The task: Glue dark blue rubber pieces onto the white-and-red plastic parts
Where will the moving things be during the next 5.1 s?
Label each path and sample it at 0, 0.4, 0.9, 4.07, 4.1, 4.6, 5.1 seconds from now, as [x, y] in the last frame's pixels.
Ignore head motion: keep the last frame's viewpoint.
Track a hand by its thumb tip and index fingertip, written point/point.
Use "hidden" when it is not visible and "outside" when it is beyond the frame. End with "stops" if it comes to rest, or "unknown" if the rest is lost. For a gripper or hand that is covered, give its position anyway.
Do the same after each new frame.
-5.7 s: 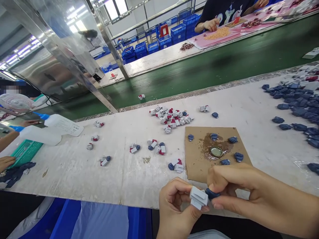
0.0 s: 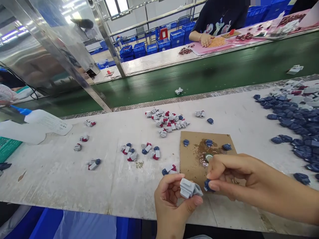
white-and-red plastic part: [190, 189] [192, 192] [189, 186] [128, 167] stops
white-and-red plastic part: [178, 91] [178, 91] [178, 91] [173, 184] [173, 183] [171, 182] [169, 189]
dark blue rubber piece: [208, 185] [206, 188] [199, 186] [134, 164] stops
dark blue rubber piece: hidden hidden hidden [218, 158] [218, 158] [214, 153] [219, 157]
left hand: [205, 194]/[184, 177] [210, 200]/[186, 181] [208, 195]/[191, 184] [174, 179]/[172, 166] [174, 179]/[172, 166] [172, 176]/[167, 164] [169, 186]/[163, 170]
right hand: [204, 182]/[216, 187] [205, 187]/[215, 195] [198, 178]/[199, 187] [218, 157]/[211, 154] [217, 158]/[210, 155] [214, 158]/[206, 152] [221, 161]/[217, 159]

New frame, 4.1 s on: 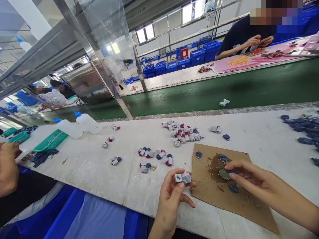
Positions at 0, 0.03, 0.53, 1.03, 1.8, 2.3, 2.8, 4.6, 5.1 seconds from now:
white-and-red plastic part: [182, 178] [182, 177] [181, 178] [179, 178] [182, 180] [197, 198] [206, 211] hidden [146, 175]
white-and-red plastic part: [224, 102] [224, 102] [224, 102] [224, 102] [224, 102] [224, 102] [224, 102] hidden [163, 121]
dark blue rubber piece: [231, 172] [231, 172] [228, 168] [232, 170] [226, 185] [221, 198] [220, 217] hidden [152, 165]
left hand: [185, 179]/[183, 170] [184, 179]/[184, 170] [183, 178]/[179, 169] [180, 181]/[175, 172] [190, 184]/[183, 177] [216, 209]/[199, 196] [228, 224]/[205, 206] [162, 107]/[160, 104] [160, 125]/[153, 126]
right hand: [230, 170]/[225, 168] [229, 171]/[224, 169] [228, 172]/[221, 166] [232, 173]/[231, 173] [236, 174]/[221, 170] [220, 200]/[224, 201] [218, 221]/[225, 230] unknown

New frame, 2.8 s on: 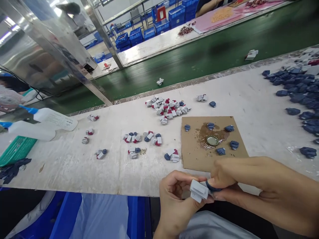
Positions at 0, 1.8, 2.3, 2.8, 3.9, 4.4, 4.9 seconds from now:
white-and-red plastic part: [199, 191] hidden [131, 162] stops
white-and-red plastic part: [160, 82] hidden [136, 103] [172, 156] [173, 159] [177, 159] [186, 168]
dark blue rubber piece: [212, 187] hidden [136, 155] stops
dark blue rubber piece: hidden hidden hidden [247, 127] [212, 138] [211, 141] [201, 164]
left hand: [223, 197]/[198, 182] [143, 84]/[139, 82] [140, 105]/[134, 109] [174, 158]/[166, 156] [180, 160]/[174, 158] [182, 161]/[175, 158] [196, 170]/[181, 164]

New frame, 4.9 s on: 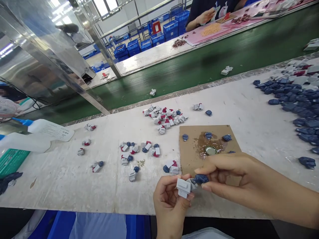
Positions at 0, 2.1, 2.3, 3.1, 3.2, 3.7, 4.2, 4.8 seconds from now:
white-and-red plastic part: [185, 187] hidden hidden [137, 167] stops
white-and-red plastic part: [153, 92] [128, 92] [130, 123] [181, 206] [178, 205] [187, 232] [188, 229] [201, 219]
dark blue rubber piece: [201, 179] hidden hidden [141, 164] stops
dark blue rubber piece: hidden hidden [307, 160] [208, 142] [206, 144] [203, 185] [201, 198] hidden
left hand: [196, 188]/[181, 180] [130, 94]/[127, 97] [136, 126]/[129, 129] [182, 202]/[186, 187] [185, 203]/[183, 187] outside/[193, 216] [211, 237]/[198, 220] [202, 209]/[204, 204]

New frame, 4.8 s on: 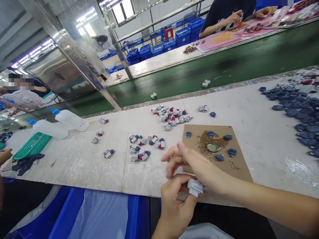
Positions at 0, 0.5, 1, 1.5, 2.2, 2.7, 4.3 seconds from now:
white-and-red plastic part: [195, 187] [162, 163] [156, 161] stops
white-and-red plastic part: [154, 96] [154, 96] [154, 96] [160, 75] [168, 132] [172, 153] [186, 168]
dark blue rubber piece: hidden hidden hidden hidden hidden [227, 141] [198, 162]
left hand: [199, 189]/[201, 183] [160, 168]/[163, 159] [142, 98]/[138, 92] [143, 98]/[139, 95] [160, 138]/[161, 135] [175, 155]/[164, 143] [193, 168]/[186, 162]
right hand: [173, 139]/[163, 161] [225, 125]/[196, 140] unknown

